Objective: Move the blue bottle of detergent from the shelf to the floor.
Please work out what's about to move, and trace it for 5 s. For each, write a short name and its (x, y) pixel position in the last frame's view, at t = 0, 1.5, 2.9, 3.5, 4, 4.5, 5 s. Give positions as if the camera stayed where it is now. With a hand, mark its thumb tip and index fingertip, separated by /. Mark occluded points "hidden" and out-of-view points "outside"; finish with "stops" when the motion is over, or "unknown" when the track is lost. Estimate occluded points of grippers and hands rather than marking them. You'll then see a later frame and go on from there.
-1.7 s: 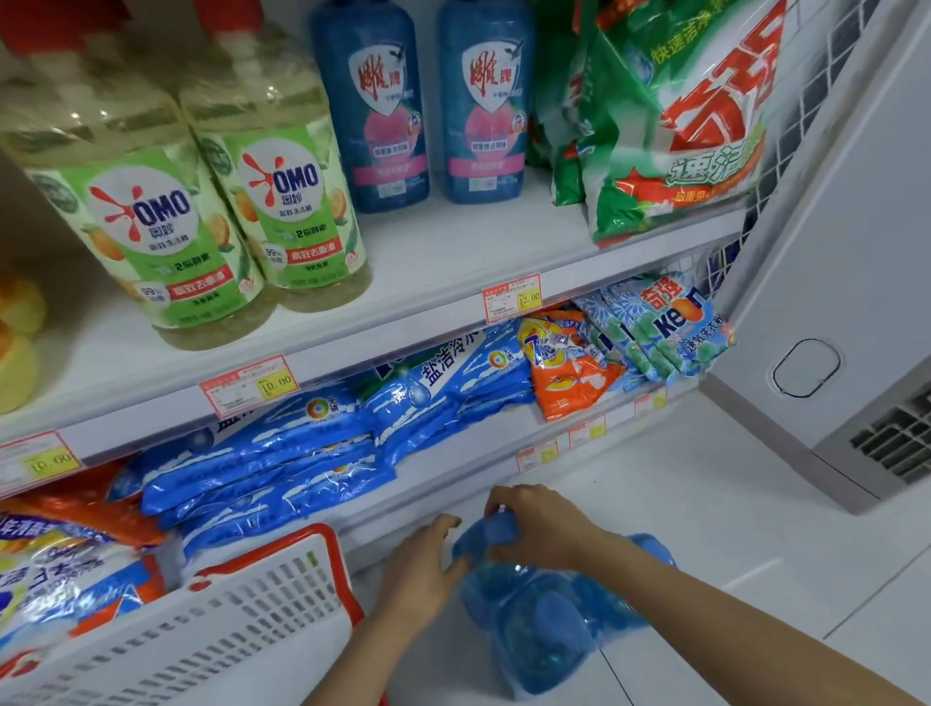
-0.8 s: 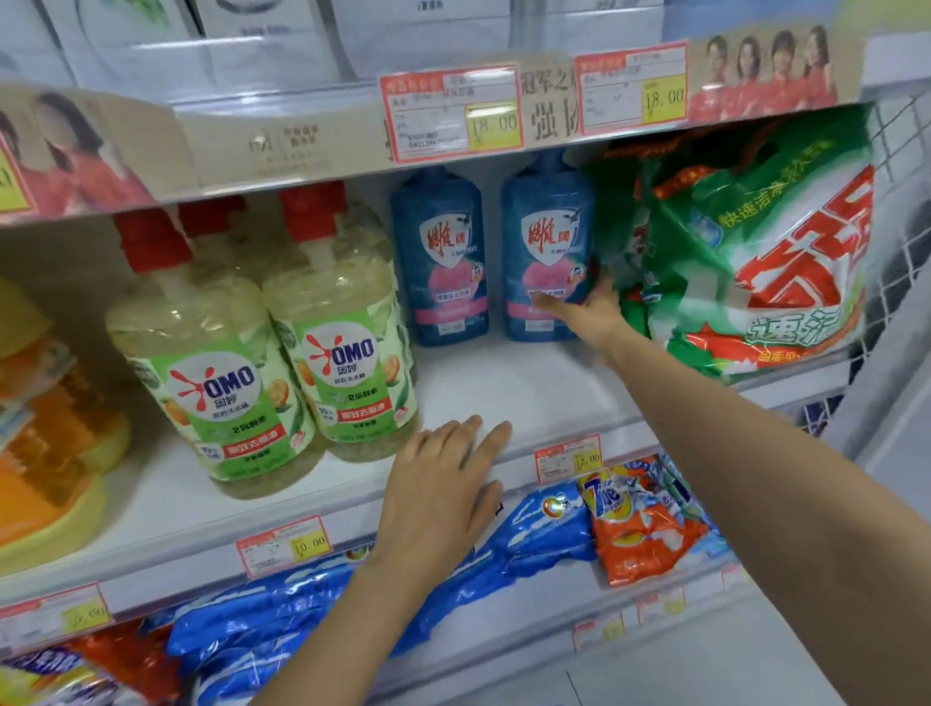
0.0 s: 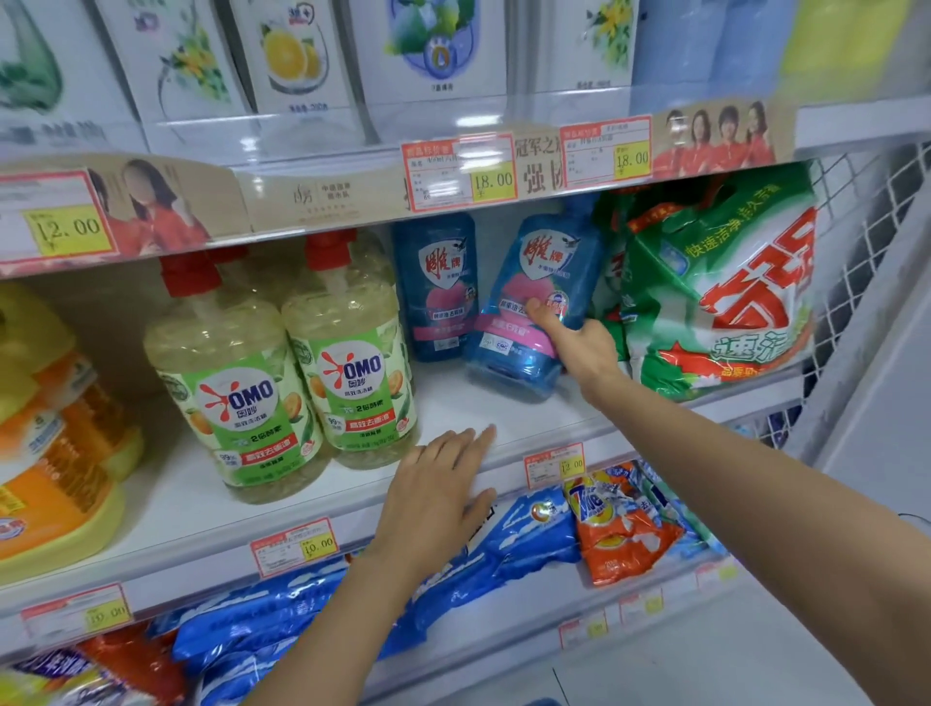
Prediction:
blue detergent pump bottle: (538, 298) (532, 675) (556, 662) outside (571, 675) (647, 635) (658, 696)
left hand: (493, 480)/(491, 418) outside/(457, 662) outside/(465, 573) outside/(544, 663) outside/(518, 589) outside/(637, 591) (647, 690)/(634, 630)
right hand: (525, 300)/(542, 331) (559, 596)/(562, 535) (590, 573)/(593, 520) (595, 657)/(578, 523) (706, 555)/(620, 495) (718, 556)/(721, 547) (653, 629)/(668, 629)

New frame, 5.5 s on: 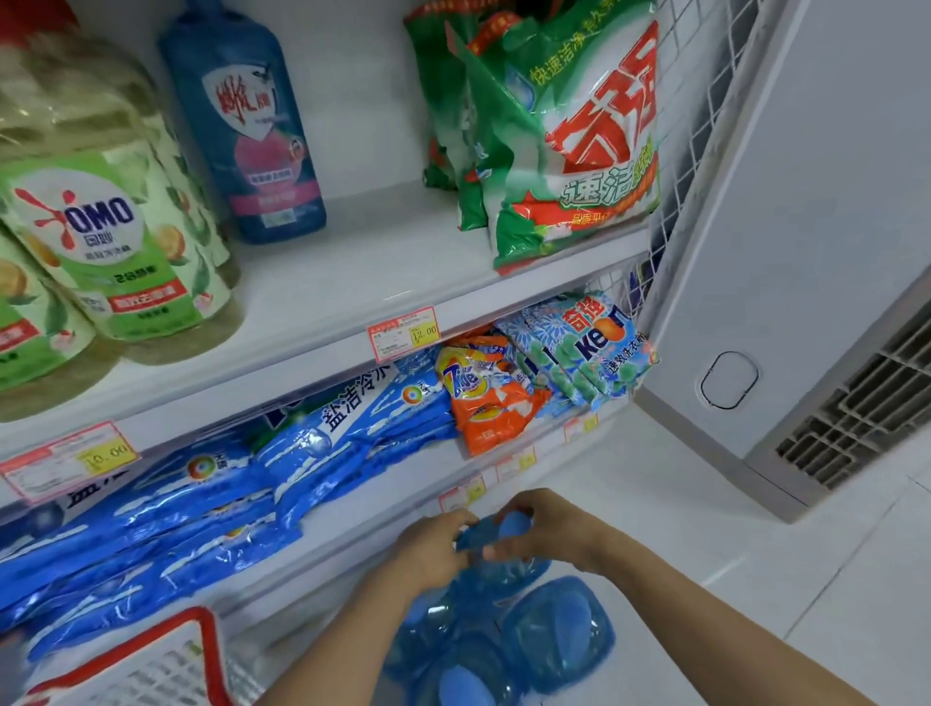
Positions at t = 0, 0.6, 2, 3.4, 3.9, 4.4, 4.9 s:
blue detergent pump bottle: (247, 128) (247, 128) (262, 161) (80, 562) (6, 602) outside outside
left hand: (477, 554)/(480, 520) (337, 420)/(342, 386) (260, 429)/(239, 330) outside/(107, 436) outside outside/(94, 474) outside/(108, 464)
right hand: (478, 553)/(498, 524) (430, 438)/(433, 404) (256, 205)/(316, 194) outside/(296, 410) (153, 602)/(281, 444) outside/(247, 464) (215, 491)/(317, 375)

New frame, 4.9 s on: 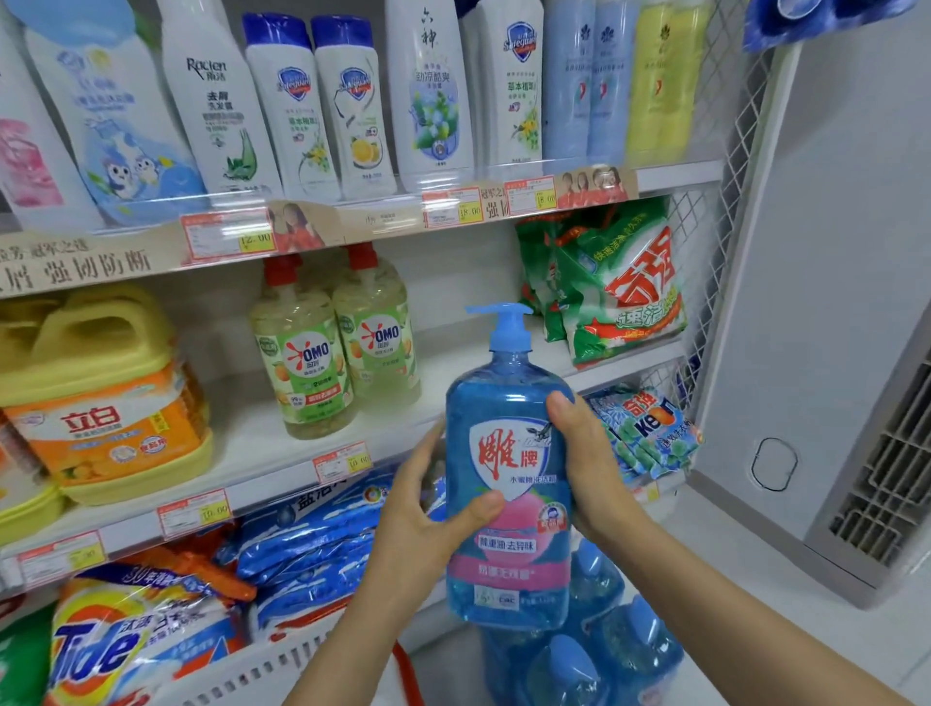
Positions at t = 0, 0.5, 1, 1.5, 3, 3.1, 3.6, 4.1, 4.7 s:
blue detergent pump bottle: (509, 488) (502, 502) (506, 499) (501, 507) (485, 512) (485, 508) (479, 409) (501, 315) (488, 302)
left hand: (510, 489)/(455, 418) (524, 531)/(469, 418) (531, 503)/(487, 437) (482, 478)/(465, 427) (509, 549)/(452, 479) (512, 544)/(460, 472) (494, 423)/(451, 385) (492, 354)/(459, 306) (478, 328)/(456, 295)
right hand: (530, 403)/(517, 396) (547, 416)/(521, 390) (520, 396)/(514, 375) (512, 411)/(518, 376) (493, 457)/(509, 430) (482, 457)/(492, 428) (499, 464)/(510, 352) (497, 351)/(538, 277) (482, 308)/(507, 266)

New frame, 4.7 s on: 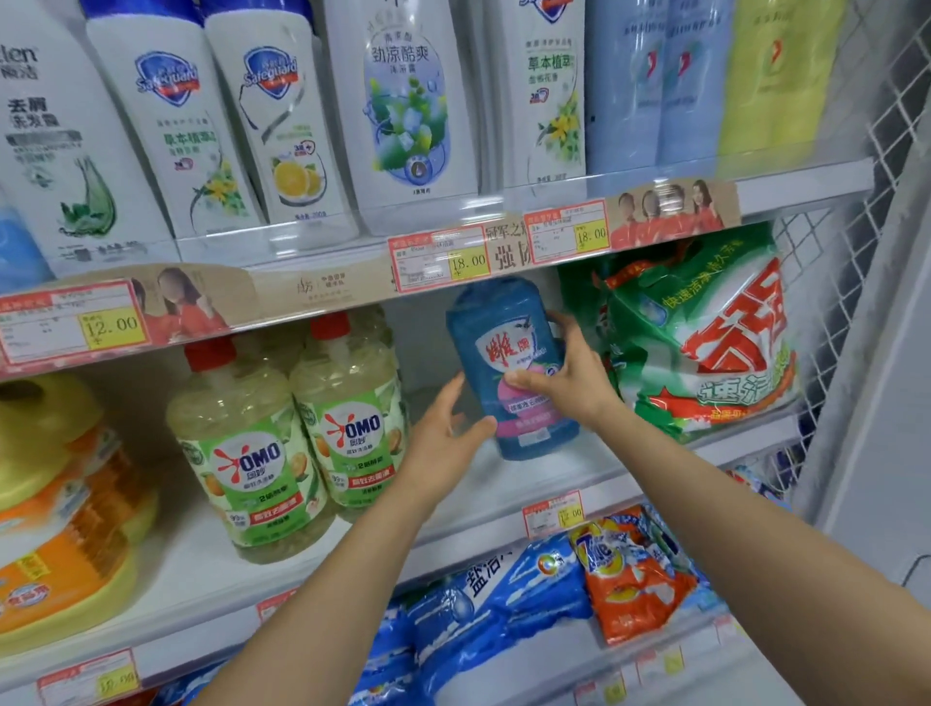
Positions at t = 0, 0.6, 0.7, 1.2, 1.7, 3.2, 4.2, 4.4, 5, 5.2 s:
blue detergent pump bottle: (512, 367) (469, 350) (465, 345) (465, 345) (465, 345) (465, 345) hidden hidden hidden hidden
blue detergent pump bottle: hidden hidden hidden outside outside (537, 386) (468, 365) stops
left hand: (493, 414)/(465, 364) (471, 411)/(470, 378) (472, 424)/(472, 390) outside outside (501, 448)/(469, 380) (530, 560)/(504, 474) (530, 558)/(508, 472) (563, 700)/(566, 641) outside/(570, 703)
right hand: (502, 380)/(538, 319) (466, 361)/(486, 335) (478, 376)/(499, 344) outside outside (535, 371)/(562, 360) (619, 582)/(601, 569) outside outside/(625, 695) outside/(623, 685)

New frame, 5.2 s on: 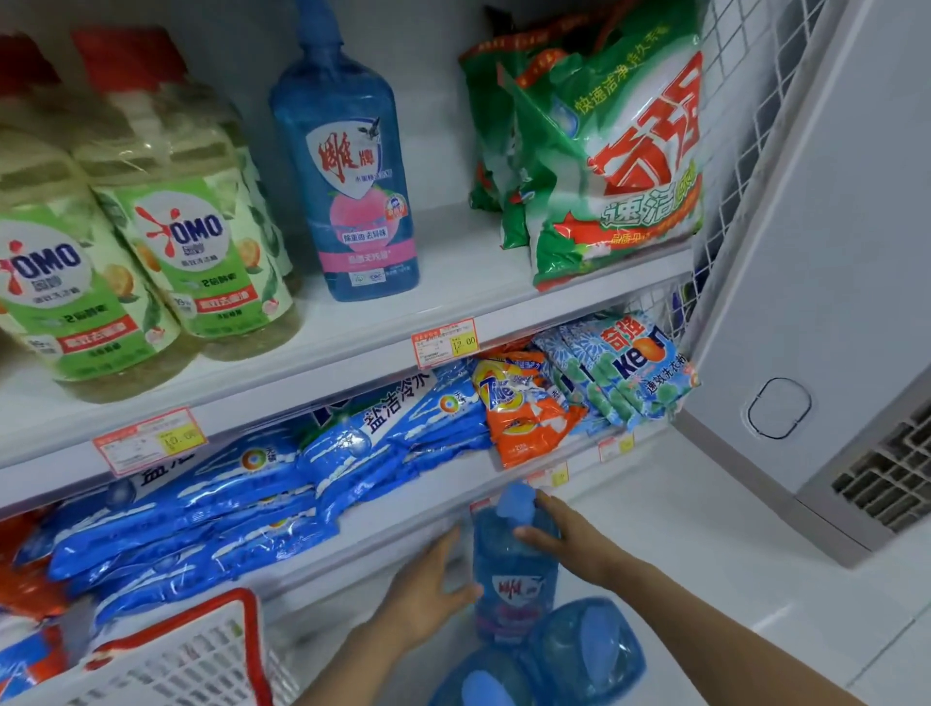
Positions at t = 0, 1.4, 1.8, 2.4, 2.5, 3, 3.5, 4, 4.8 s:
blue detergent pump bottle: (514, 568) (454, 255) (491, 165) (464, 177) (457, 178) (452, 164) (446, 156) stops
blue detergent pump bottle: (482, 687) hidden hidden hidden hidden hidden outside outside (321, 519)
blue detergent pump bottle: (585, 654) (585, 654) (585, 654) (585, 654) (585, 654) (585, 654) (585, 654) (570, 656) (554, 328)
left hand: (484, 583)/(466, 515) (461, 366)/(377, 253) (399, 277)/(346, 153) (412, 277)/(377, 177) (410, 277)/(377, 179) (423, 294)/(406, 223) outside/(490, 665) outside/(478, 661) (333, 518)/(215, 369)
right hand: (505, 524)/(514, 496) (395, 335)/(574, 183) (431, 218)/(600, 116) (416, 166)/(525, 55) (410, 157)/(511, 51) (424, 198)/(491, 98) (630, 663)/(584, 579) outside/(575, 600) (525, 284)/(625, 168)

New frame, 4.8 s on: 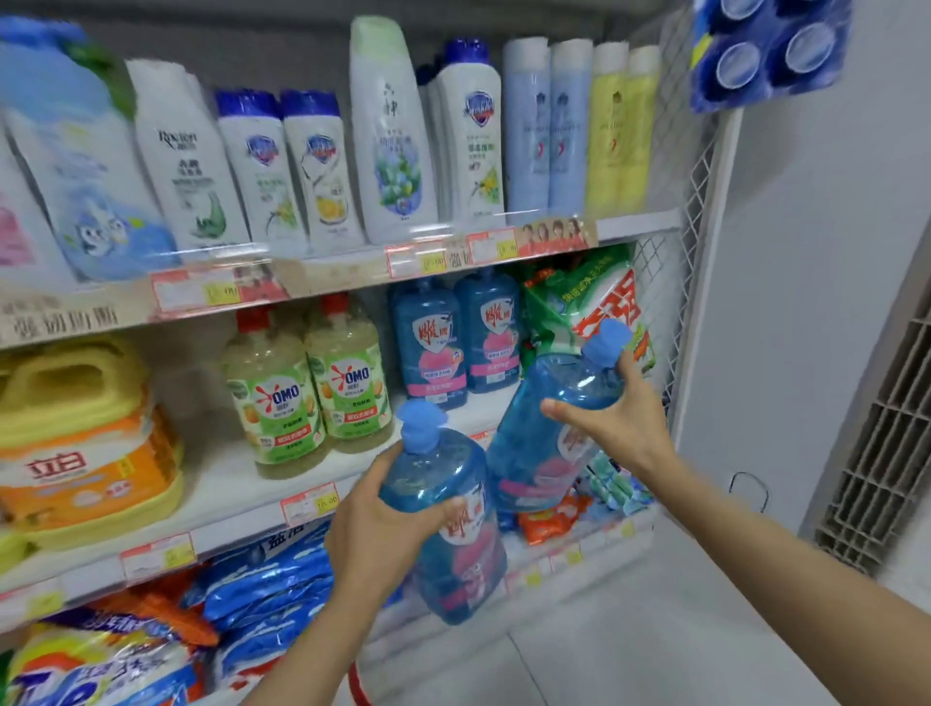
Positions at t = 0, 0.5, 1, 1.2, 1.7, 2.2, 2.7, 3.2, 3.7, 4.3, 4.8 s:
blue detergent pump bottle: (445, 521) (429, 455) (444, 439) (442, 443) (438, 442) (415, 355) (438, 344) (453, 352) (416, 358) (439, 358) (436, 360)
blue detergent pump bottle: (556, 425) (526, 341) (515, 339) stops
left hand: (468, 501)/(414, 441) (445, 445)/(389, 395) (454, 420)/(404, 376) (455, 426)/(407, 384) (456, 414)/(404, 373) (437, 369)/(380, 331) (445, 346)/(408, 296) (472, 347)/(416, 303) (413, 363)/(367, 331) (441, 316)/(394, 309) (466, 371)/(409, 349)
right hand: (541, 405)/(581, 354) (519, 321)/(566, 302) (509, 287)/(550, 276) (471, 309)/(511, 271) (433, 508)/(473, 390) (433, 413)/(458, 315) (422, 394)/(479, 314) (433, 399)/(491, 330) (428, 398)/(452, 325) (456, 368)/(476, 310) (488, 373)/(540, 318)

